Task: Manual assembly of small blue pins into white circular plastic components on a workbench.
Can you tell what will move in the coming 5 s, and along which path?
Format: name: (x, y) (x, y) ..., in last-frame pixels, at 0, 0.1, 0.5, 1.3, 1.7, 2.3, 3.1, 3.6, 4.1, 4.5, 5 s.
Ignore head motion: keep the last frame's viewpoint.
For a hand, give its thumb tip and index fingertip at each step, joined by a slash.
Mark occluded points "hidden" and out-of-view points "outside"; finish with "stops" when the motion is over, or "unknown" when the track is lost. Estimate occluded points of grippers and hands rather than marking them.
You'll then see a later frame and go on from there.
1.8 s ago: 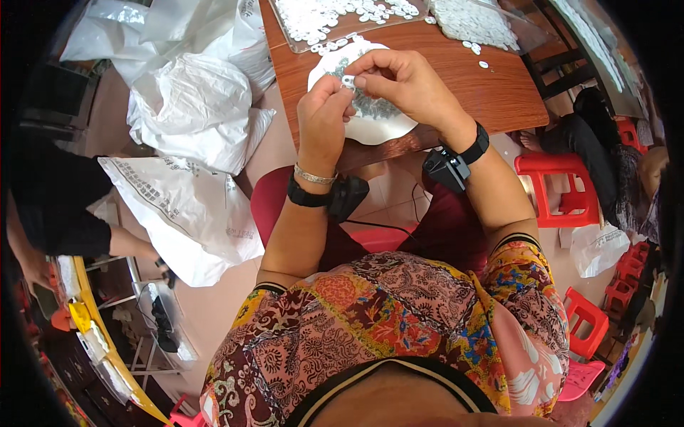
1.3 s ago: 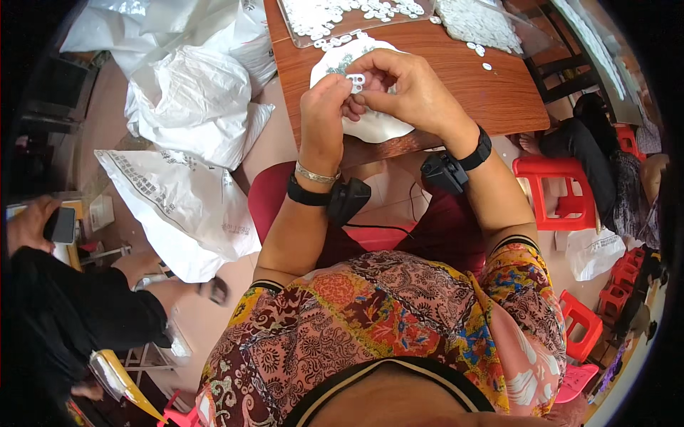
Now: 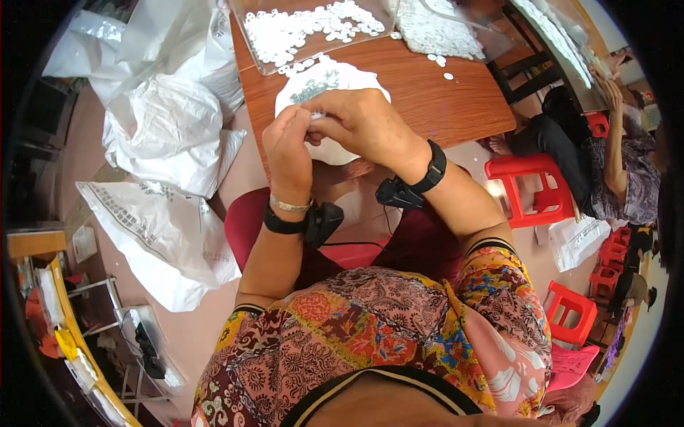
white oval plastic base: (316, 116) (337, 87) hidden hidden hidden hidden hidden hidden hidden hidden hidden
white oval plastic cap: (317, 114) (337, 85) hidden hidden hidden hidden hidden hidden hidden hidden hidden
white oval plastic base: hidden hidden hidden hidden (311, 114) (312, 116) (296, 104) (301, 104) (313, 105) (320, 106) (322, 109)
left hand: (304, 110)/(319, 122) (296, 110)/(312, 117) (261, 106)/(280, 106) (270, 107)/(292, 111) (299, 105)/(322, 118) (302, 110)/(314, 114) (289, 104)/(299, 116) (296, 105)/(304, 115) (314, 109)/(319, 116) (318, 112)/(319, 118) (324, 115)/(323, 120)
right hand: (320, 117)/(312, 106) (341, 86)/(338, 69) outside (377, 36)/(379, 36) (320, 116)/(319, 111) (320, 118)/(315, 106) (333, 116)/(328, 108) (329, 103)/(332, 98) (330, 101)/(337, 104) (330, 110)/(331, 108) (332, 111)/(334, 107)

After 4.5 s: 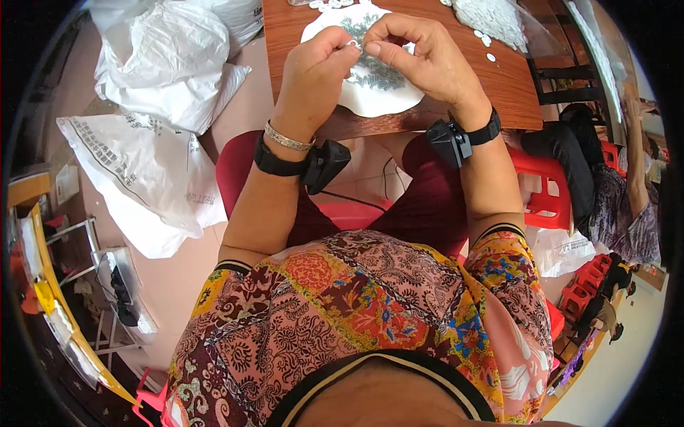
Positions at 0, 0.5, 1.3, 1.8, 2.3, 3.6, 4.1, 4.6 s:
white oval plastic base: (354, 44) (356, 47) (358, 49) (356, 53) (337, 39) (331, 36) (314, 25) (319, 27)
left hand: (351, 50)/(349, 57) (357, 54)/(354, 59) (357, 55)/(353, 61) (357, 59)/(355, 65) (338, 44)/(342, 53) (330, 42)/(333, 48) (309, 30)/(320, 38) (316, 31)/(323, 44)
right hand: (368, 49)/(369, 47) (371, 50)/(372, 47) (372, 51)/(375, 48) (371, 54)/(375, 52) (493, 29)/(493, 27) (380, 62)/(375, 50) (377, 54)/(371, 48) (383, 45)/(384, 43)

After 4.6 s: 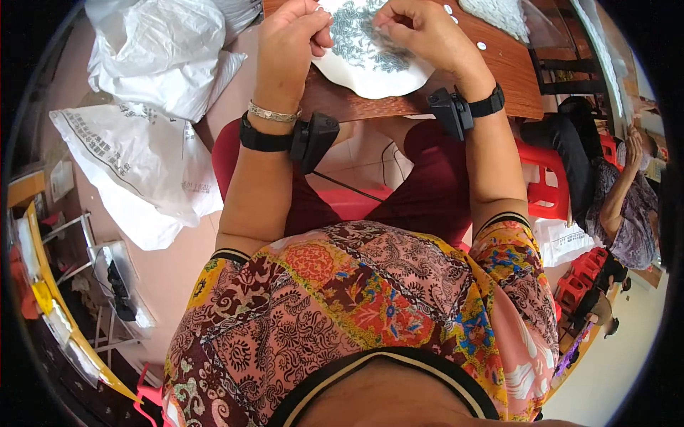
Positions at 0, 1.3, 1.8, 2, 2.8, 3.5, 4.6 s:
white oval plastic base: (322, 9) (361, 25) (354, 30) (361, 28) (353, 24) (353, 18) (361, 26)
white oval plastic cap: hidden hidden hidden hidden (443, 3) (369, 24) (373, 12)
small blue-grey pin: (377, 28) (365, 19) (355, 26) (363, 22) hidden hidden hidden
left hand: (319, 12)/(326, 26) (359, 29)/(361, 38) (358, 34)/(359, 42) (360, 32)/(363, 42) (351, 24)/(359, 36) (343, 17)/(359, 26) (358, 27)/(364, 38)
right hand: (388, 29)/(388, 27) (372, 14)/(374, 25) (364, 23)/(372, 28) (378, 20)/(381, 23) (443, 5)/(441, 6) (381, 33)/(363, 15) (387, 12)/(377, 3)

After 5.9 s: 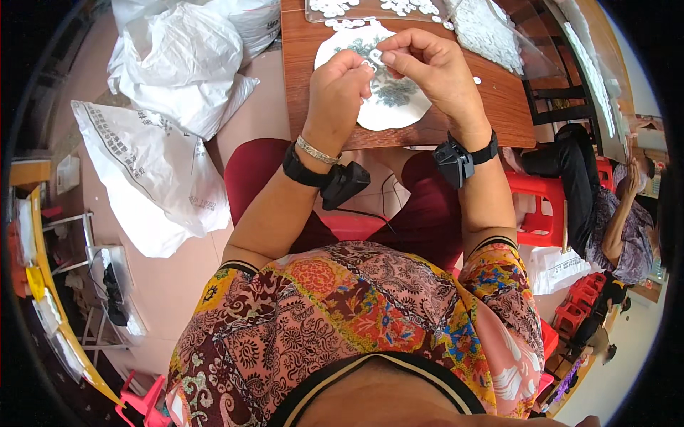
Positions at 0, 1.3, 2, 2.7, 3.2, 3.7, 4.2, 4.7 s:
white oval plastic cap: (376, 56) (363, 68) hidden hidden hidden hidden hidden hidden
handful of white plastic discs: hidden hidden hidden outside outside outside (373, 2) (430, 45)
left hand: (366, 69)/(371, 79) (350, 63)/(366, 71) (316, 45)/(338, 48) (293, 41)/(318, 44) (294, 39)/(318, 42) (291, 42)/(313, 45) (304, 45)/(325, 49) (301, 44)/(323, 49)
right hand: (385, 58)/(379, 51) (363, 75)/(358, 62) outside (376, 21)/(369, 14) (403, 30)/(401, 24) outside outside (429, 40)/(415, 29)

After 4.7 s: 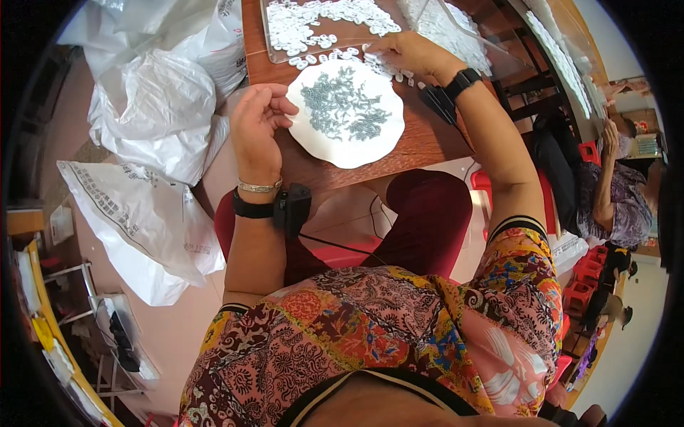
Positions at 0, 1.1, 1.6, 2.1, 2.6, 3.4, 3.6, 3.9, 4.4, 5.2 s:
white oval plastic base: hidden hidden (374, 48) (354, 67) (328, 106) (317, 101) (304, 94) (300, 93) (310, 95) (334, 115)
left hand: (261, 89)/(283, 90) (288, 92)/(308, 96) (292, 92)/(311, 97) (308, 98)/(325, 102) (317, 96)/(338, 110) (313, 104)/(317, 118) (306, 100)/(311, 112) (298, 96)/(305, 106) (308, 98)/(316, 108) (332, 117)/(334, 127)
right hand: (386, 58)/(372, 50) (395, 64)/(393, 60) (383, 50)/(381, 48) (363, 67)/(354, 61) (342, 102)/(334, 96) (331, 108)/(319, 97) (335, 111)/(328, 102) (339, 121)/(336, 114) (340, 104)/(343, 103) (340, 109)/(346, 110)

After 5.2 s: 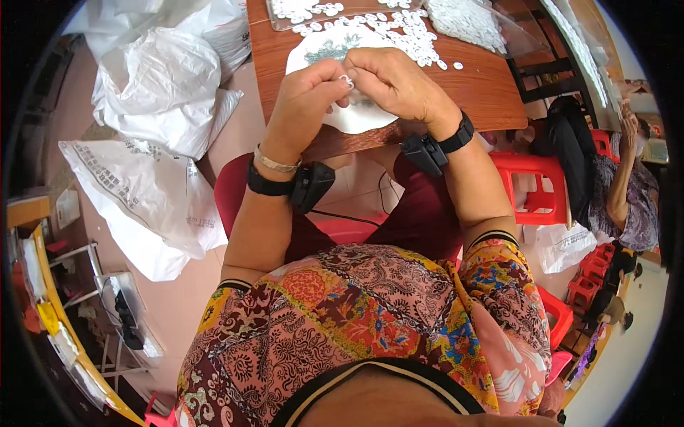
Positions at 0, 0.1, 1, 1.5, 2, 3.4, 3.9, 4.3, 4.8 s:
white oval plastic base: (346, 81) (345, 80) (286, 71) (313, 72) (357, 32) (354, 72) (353, 73) (354, 76) (345, 74)
small blue-grey pin: hidden hidden hidden hidden (391, 17) (364, 67) (363, 68) (359, 72) (351, 72)
left hand: (344, 83)/(347, 94) (339, 85)/(340, 97) (276, 73)/(289, 81) (304, 75)/(313, 82) (352, 38)/(357, 51) (354, 77)/(354, 87) (352, 79)/(349, 89) (350, 82)/(347, 89) (343, 81)/(342, 92)
right hand: (353, 76)/(359, 77) (364, 59)/(367, 61) (465, 188)/(466, 187) (474, 141)/(477, 140) (399, 22)/(402, 23) (372, 66)/(375, 71) (370, 67)/(376, 72) (365, 72)/(369, 75) (367, 72)/(364, 69)

